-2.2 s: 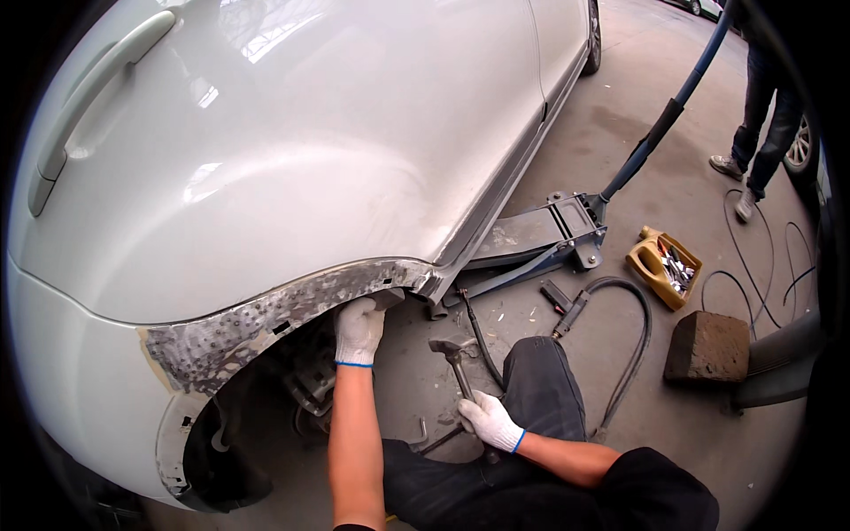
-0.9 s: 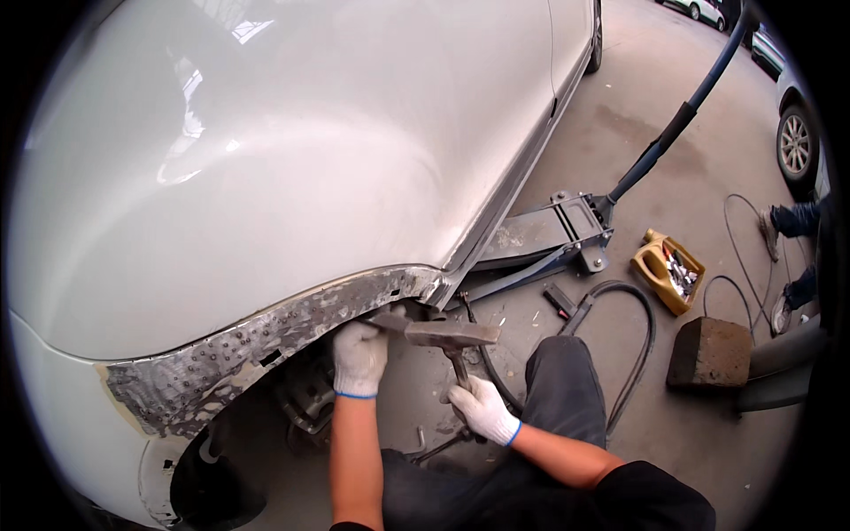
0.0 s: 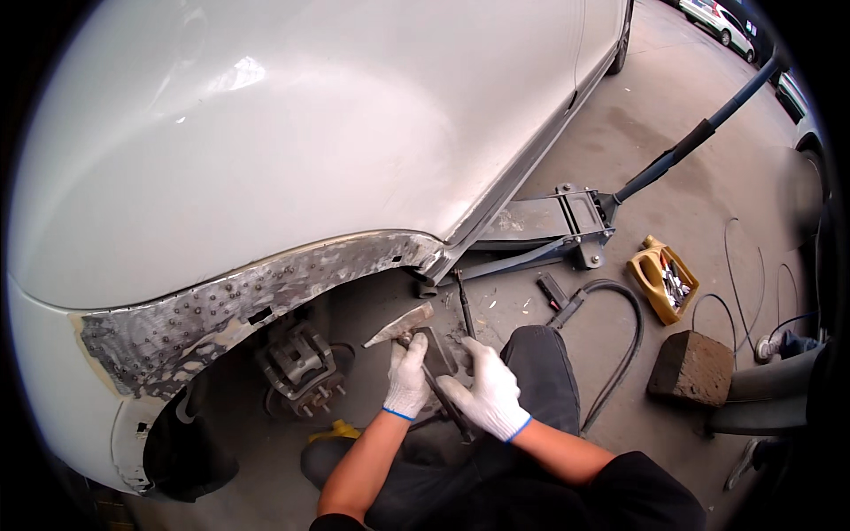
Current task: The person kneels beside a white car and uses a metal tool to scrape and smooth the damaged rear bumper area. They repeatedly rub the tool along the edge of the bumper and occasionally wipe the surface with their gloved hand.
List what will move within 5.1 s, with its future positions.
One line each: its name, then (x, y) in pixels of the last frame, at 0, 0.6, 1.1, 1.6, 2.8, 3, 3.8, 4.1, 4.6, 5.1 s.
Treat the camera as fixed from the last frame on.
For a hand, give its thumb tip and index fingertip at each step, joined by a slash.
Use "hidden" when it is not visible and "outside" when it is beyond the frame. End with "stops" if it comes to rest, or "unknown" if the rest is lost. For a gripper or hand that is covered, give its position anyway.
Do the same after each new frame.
metal body hammer: (425, 370) (378, 357) (379, 354) (392, 340) (389, 327) (385, 321) (379, 321) (375, 318) (366, 320) (369, 314)
flat curved steel dolly block: (442, 353) (454, 331) (443, 276) (452, 266) (459, 263) (456, 264) (442, 272) (439, 273) (457, 281) (430, 280)
left hand: (423, 340)/(422, 324) (327, 308)/(357, 304) (341, 294)/(372, 306) (386, 255)/(396, 272) (387, 238)/(397, 256) (386, 232)/(395, 252) (376, 238)/(387, 263) (378, 239)/(385, 264) (362, 233)/(365, 264) (364, 228)/(369, 259)
right hand: (445, 376)/(469, 346) (456, 330)/(462, 313) (441, 286)/(447, 256) (446, 276)/(444, 248) (454, 273)/(444, 246) (449, 275)/(441, 246) (432, 284)/(430, 254) (431, 281)/(430, 252) (450, 291)/(453, 262) (426, 286)/(426, 256)

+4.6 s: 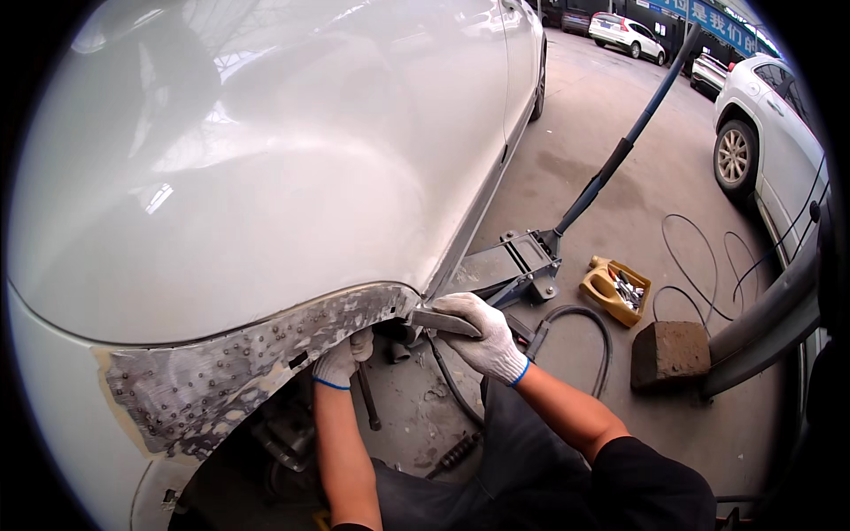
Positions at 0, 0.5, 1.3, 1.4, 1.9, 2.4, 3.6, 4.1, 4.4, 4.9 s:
metal body hammer: (363, 378) (365, 372) (365, 378) (364, 379) (373, 398) (373, 401) hidden hidden hidden hidden
flat curved steel dolly block: (445, 323) (424, 325) (440, 328) (450, 331) (442, 339) (433, 333) (437, 337) (426, 323) stops
left hand: (346, 299)/(354, 326) (349, 294)/(358, 321) (350, 302)/(356, 320) (338, 309)/(346, 320) (373, 327)/(365, 326) (361, 318)/(359, 319) (357, 318)/(357, 327) (372, 318)/(370, 322) (374, 313)/(372, 320) (379, 311)/(373, 308)
right hand: (440, 334)/(440, 307) (420, 332)/(418, 303) (433, 341)/(434, 313) (442, 343)/(444, 316) (440, 347)/(439, 323) (431, 339)/(427, 315) (433, 344)/(433, 320) (421, 332)/(422, 305) stops

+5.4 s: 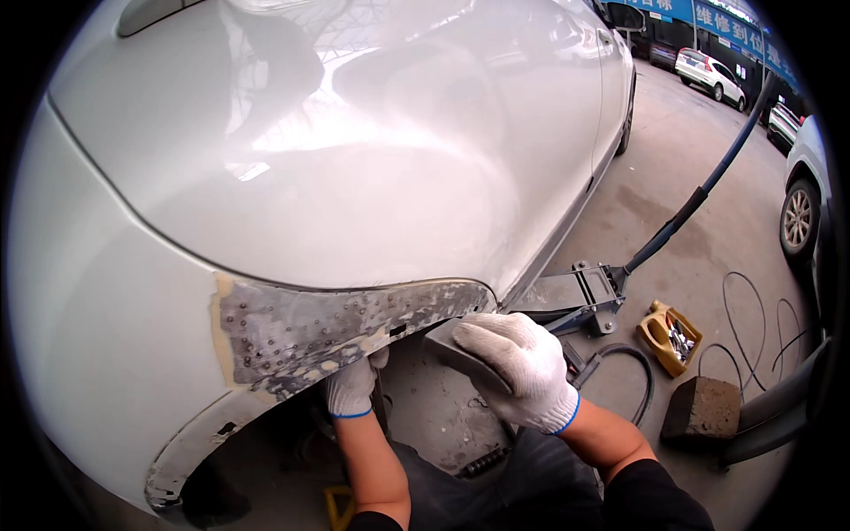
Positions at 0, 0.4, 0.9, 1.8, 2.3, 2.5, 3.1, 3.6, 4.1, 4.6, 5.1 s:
flat curved steel dolly block: (464, 356) (434, 357) (435, 357) (434, 352) (430, 355) (425, 360) (424, 363) (436, 359) (435, 362) (429, 361) (431, 356)
left hand: (365, 319)/(371, 319) (377, 329)/(373, 326) (379, 328)/(377, 326) (373, 318)/(378, 314) (385, 324)/(379, 309) (377, 338)/(365, 308) (381, 320)/(376, 305) (382, 323)/(374, 304) (383, 333)/(364, 307) (358, 328)/(353, 309) (364, 327)/(364, 312)
right hand: (473, 362)/(466, 328) (444, 360)/(428, 329) (443, 359)/(430, 331) (446, 358)/(428, 323) (443, 360)/(427, 327) (440, 365)/(421, 332) (442, 370)/(423, 336) (449, 365)/(434, 335) (450, 368)/(430, 333) (447, 369)/(425, 332) (442, 359)/(428, 327)

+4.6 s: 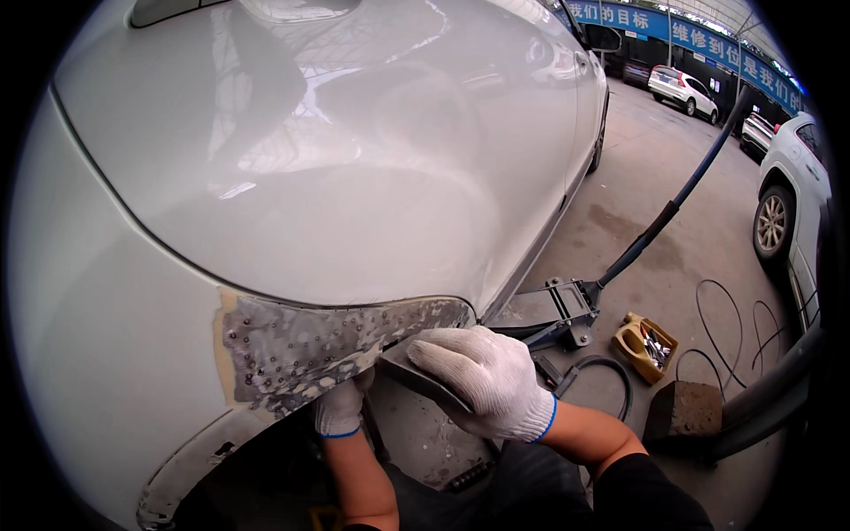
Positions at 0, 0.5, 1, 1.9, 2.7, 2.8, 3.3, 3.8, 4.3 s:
metal body hammer: (369, 418) (372, 418) (368, 415) (368, 423) (375, 426) (373, 426) (410, 408) (407, 433) (412, 433)
flat curved steel dolly block: (422, 376) (425, 370) (426, 393) (436, 380) (437, 371) (446, 379) (498, 440) (488, 445) (483, 446)
left hand: (343, 347)/(338, 329) (351, 346)/(348, 332) (336, 340)/(339, 333) (349, 349)/(357, 342) (372, 350)/(378, 360) (372, 349)/(378, 360) (355, 360)/(376, 361) (378, 389)/(387, 379) (391, 387)/(385, 375)
right hand: (439, 383)/(419, 347) (434, 374)/(422, 342) (441, 399)/(421, 367) (446, 386)/(433, 355) (445, 373)/(429, 348) (452, 386)/(442, 359) (497, 444)/(496, 438) (489, 448)/(488, 441) (484, 450)/(483, 444)

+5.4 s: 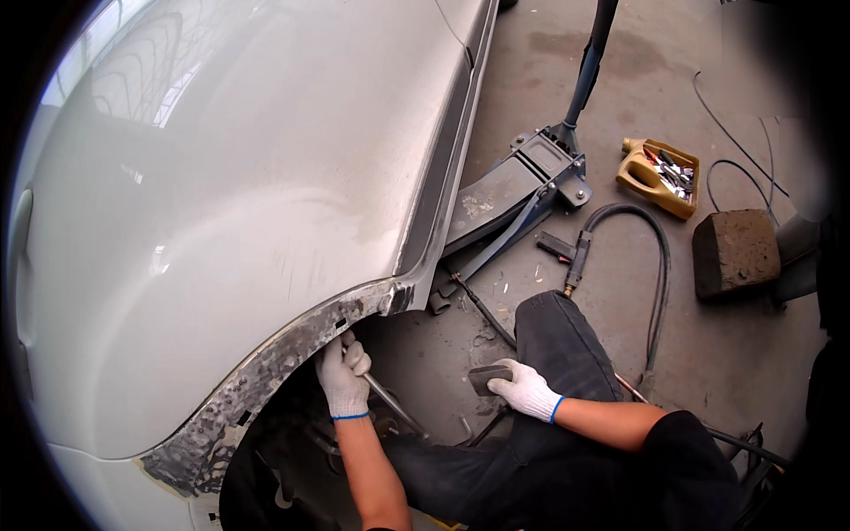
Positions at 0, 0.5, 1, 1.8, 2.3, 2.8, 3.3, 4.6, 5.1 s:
metal body hammer: (376, 386) (397, 397) (377, 379) (392, 373) (384, 369) (396, 374) (386, 362) (379, 382) hidden
flat curved steel dolly block: (490, 378) (492, 374) (496, 371) (416, 282) (410, 285) (409, 281) (463, 292) (484, 371) (495, 361)
left hand: (332, 332)/(339, 334) (343, 348)/(375, 346) (323, 316)/(342, 331) (335, 301)/(357, 321) (329, 292)/(350, 311) (345, 284)/(365, 304) (355, 285)/(370, 306) (352, 313)/(363, 318) (375, 292)/(365, 269)
right hand: (491, 382)/(494, 370) (493, 380)/(495, 368) (496, 380)/(496, 366) (426, 305)/(404, 275) (417, 300)/(392, 277) (419, 294)/(393, 272) (469, 309)/(446, 283) (488, 382)/(480, 361) (498, 372)/(491, 350)

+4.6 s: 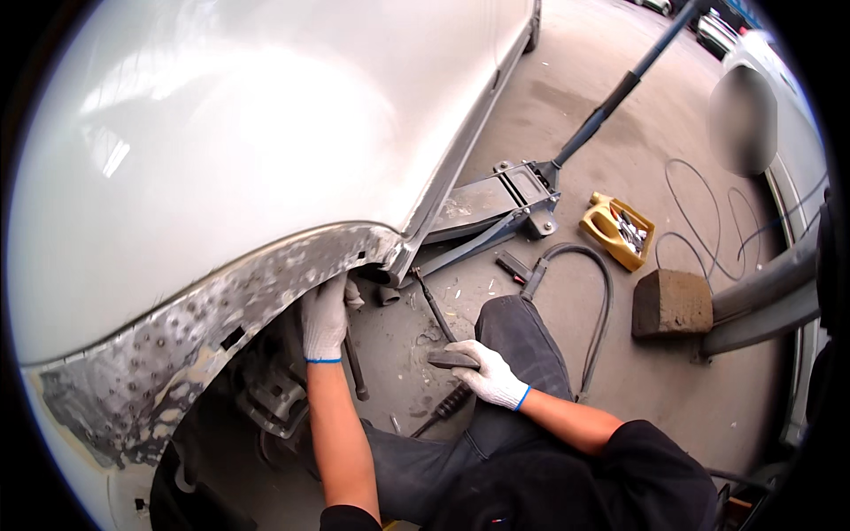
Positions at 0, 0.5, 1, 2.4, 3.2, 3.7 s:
metal body hammer: (351, 349) hidden hidden hidden (369, 371) (350, 355)
left hand: (341, 263)/(349, 273) (366, 250)/(360, 225) (385, 234)/(375, 214) (361, 262)/(359, 248) (357, 253)/(367, 254) (345, 252)/(346, 268)

